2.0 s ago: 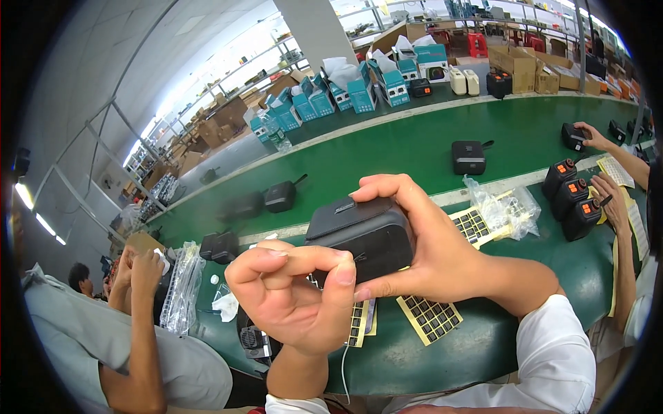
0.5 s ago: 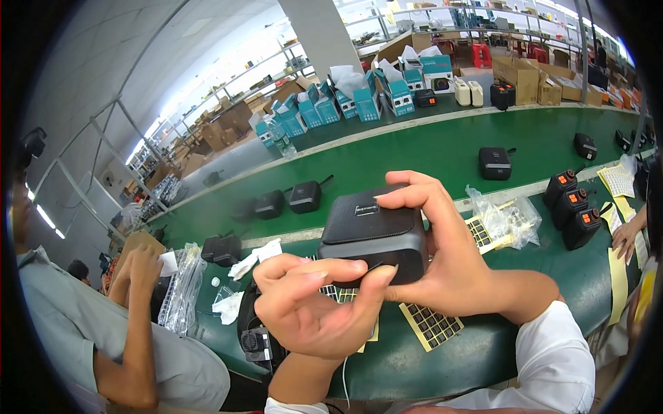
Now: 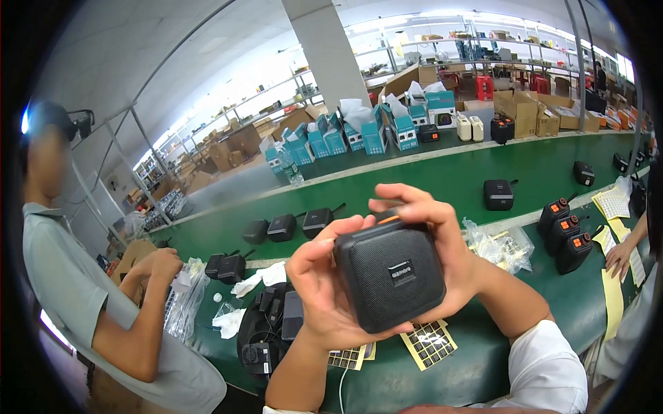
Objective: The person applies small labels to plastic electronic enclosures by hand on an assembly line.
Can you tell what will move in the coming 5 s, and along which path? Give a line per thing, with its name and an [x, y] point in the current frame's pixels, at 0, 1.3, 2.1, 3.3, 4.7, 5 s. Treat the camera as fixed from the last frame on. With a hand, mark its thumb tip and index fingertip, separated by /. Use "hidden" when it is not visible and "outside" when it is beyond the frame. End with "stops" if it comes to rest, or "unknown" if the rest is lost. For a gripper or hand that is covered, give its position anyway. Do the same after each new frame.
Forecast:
black speaker enclosure: [390, 274] [518, 190] stops
black speaker enclosure: [318, 221] [318, 221] [318, 221] [318, 221] [389, 221] [386, 231]
left hand: [413, 334]/[326, 236] [390, 398]/[410, 389] [421, 322]/[421, 302] [421, 351]/[427, 340] [377, 255]/[367, 261] [378, 259]/[369, 262]
right hand: [403, 326]/[402, 215] [432, 308]/[423, 285] [423, 330]/[418, 309] [427, 289]/[422, 252] [401, 273]/[403, 170] [398, 278]/[393, 187]

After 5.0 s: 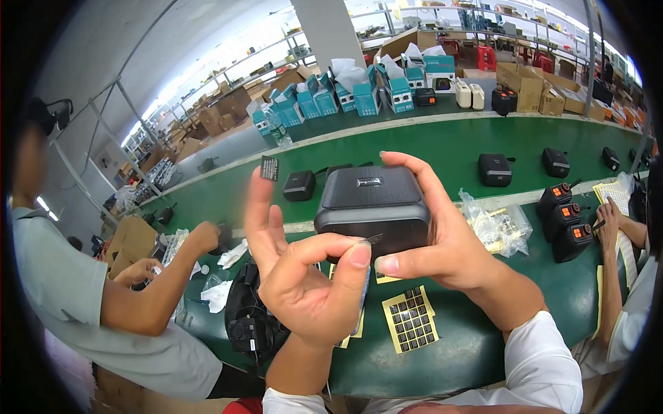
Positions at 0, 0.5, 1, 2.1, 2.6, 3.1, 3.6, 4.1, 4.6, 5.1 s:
black speaker enclosure: [373, 210] [374, 210] [372, 209] [427, 171] [502, 169] stops
black speaker enclosure: [290, 185] [290, 185] [290, 185] [290, 185] [389, 179] [390, 175] [366, 215] [365, 221] [366, 221] [393, 196]
small black label: [269, 168] [273, 189] [279, 194] hidden hidden [365, 224] [364, 227] [375, 234] [372, 238] hidden
left hand: [362, 243]/[352, 247] [365, 247]/[354, 247] [366, 241]/[345, 248] [456, 357]/[453, 337] [377, 236]/[373, 225] [360, 230]/[348, 226] [351, 236]/[301, 220] [360, 238]/[309, 228] [357, 245]/[307, 245] [381, 250]/[289, 222]
right hand: [385, 269]/[384, 156] [382, 273]/[386, 161] [384, 272]/[401, 147] [455, 180]/[451, 135] [399, 191]/[393, 159] [409, 161]/[386, 158] [376, 256]/[370, 184] [380, 267]/[373, 182] [379, 273]/[371, 184] [394, 265]/[404, 152]

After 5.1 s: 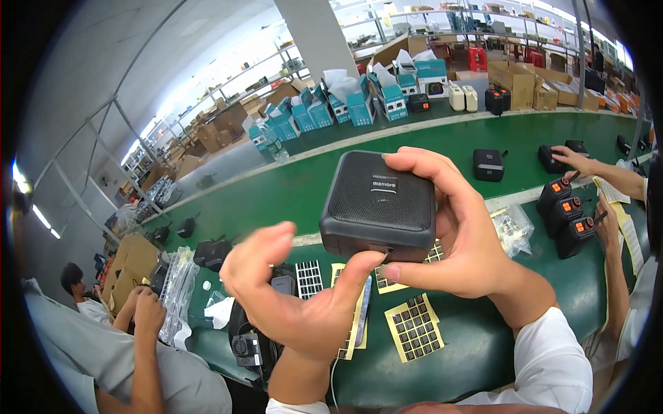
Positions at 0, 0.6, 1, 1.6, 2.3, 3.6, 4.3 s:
black speaker enclosure: [378, 205] [431, 182] [521, 179] stops
black speaker enclosure: [354, 181] [354, 181] [354, 181] [412, 170] [379, 254] [364, 263] [474, 185]
left hand: [376, 259]/[281, 235] [405, 277]/[399, 256] [404, 302]/[400, 299] [399, 306]/[391, 300] [337, 272]/[330, 273] [347, 271]/[316, 255] [406, 303]/[403, 292]
right hand: [389, 273]/[393, 161] [425, 194]/[429, 160] [408, 230]/[401, 205] [422, 189]/[410, 153] [374, 285]/[360, 236] [379, 278]/[362, 226] [402, 262]/[387, 240]

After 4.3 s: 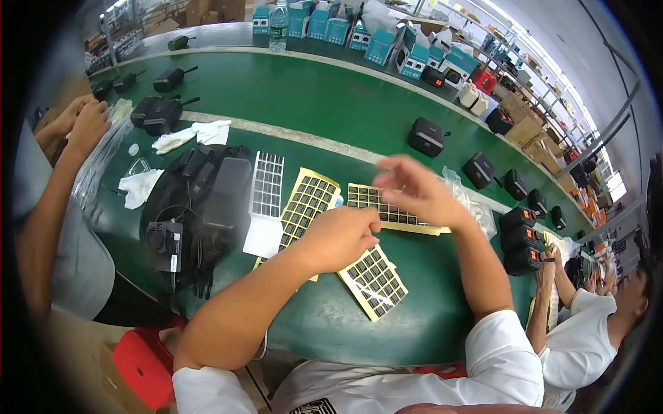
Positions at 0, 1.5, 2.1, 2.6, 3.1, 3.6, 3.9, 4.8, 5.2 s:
small yellow label sheet: [373, 280] [369, 274] [381, 260] [388, 248] [395, 241] [393, 245] [394, 246] [389, 251] [389, 254]
left hand: [372, 243]/[371, 231] [364, 242]/[363, 231] [382, 248]/[387, 206] [377, 246]/[376, 190] [376, 236]/[370, 182] [376, 237]/[374, 185] [375, 238]/[374, 184] [377, 232]/[361, 180] [378, 238]/[361, 186]
right hand: [388, 198]/[380, 168] [369, 235]/[357, 231] [377, 226]/[378, 213] [396, 215]/[394, 203] [381, 238]/[386, 216] [385, 234]/[382, 230] [385, 233]/[382, 232] stops

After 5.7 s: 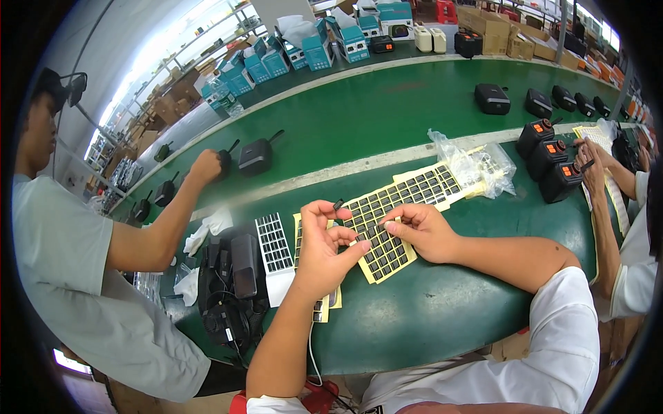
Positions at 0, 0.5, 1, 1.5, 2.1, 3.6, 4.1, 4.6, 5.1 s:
black speaker enclosure: [255, 156] [255, 156] [255, 156] [255, 156] [255, 156] [311, 155] [318, 155] [309, 161] [383, 121]
small yellow label sheet: [383, 252] [375, 249] [380, 265] stops
small black label: [339, 204] [321, 205] [305, 182] [314, 193] [320, 195] [312, 178] [328, 178] hidden hidden
left hand: [369, 245]/[334, 207] [352, 232]/[318, 205] [334, 219]/[301, 193] [307, 196]/[311, 197] [314, 197]/[318, 199] [295, 188]/[284, 187] [313, 186]/[298, 185] [322, 182]/[225, 157] [352, 254]/[344, 252]
right hand: [385, 229]/[382, 230] [386, 221]/[378, 227] [390, 235]/[392, 212] unknown

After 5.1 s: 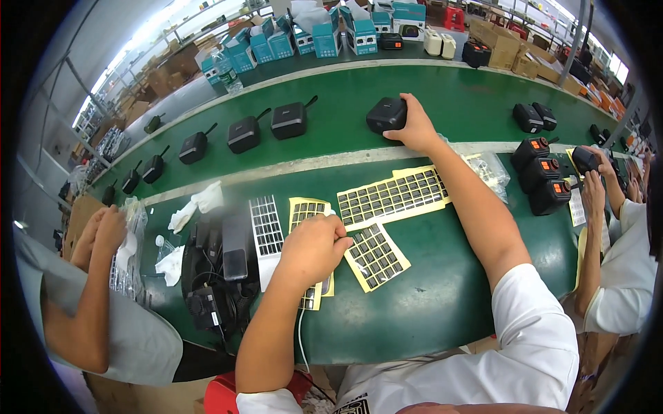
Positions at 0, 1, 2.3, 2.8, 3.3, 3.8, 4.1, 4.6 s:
black speaker enclosure: [386, 116] [455, 117] stops
small yellow label sheet: [376, 257] [362, 270] [312, 302] [312, 302] [312, 302] [363, 286] [364, 284] [365, 280]
left hand: [345, 243]/[337, 240] [278, 270]/[266, 265] [208, 380]/[200, 379] [196, 372]/[186, 368] [279, 306]/[257, 289] [337, 271]/[323, 237] [337, 273]/[324, 238] [336, 278]/[329, 247]
right hand: [384, 134]/[402, 94] [366, 247]/[349, 228] [267, 363]/[265, 357] [250, 363]/[223, 355] [350, 252]/[337, 226] [364, 280]/[354, 261] [360, 283]/[355, 266] [363, 286]/[365, 277]

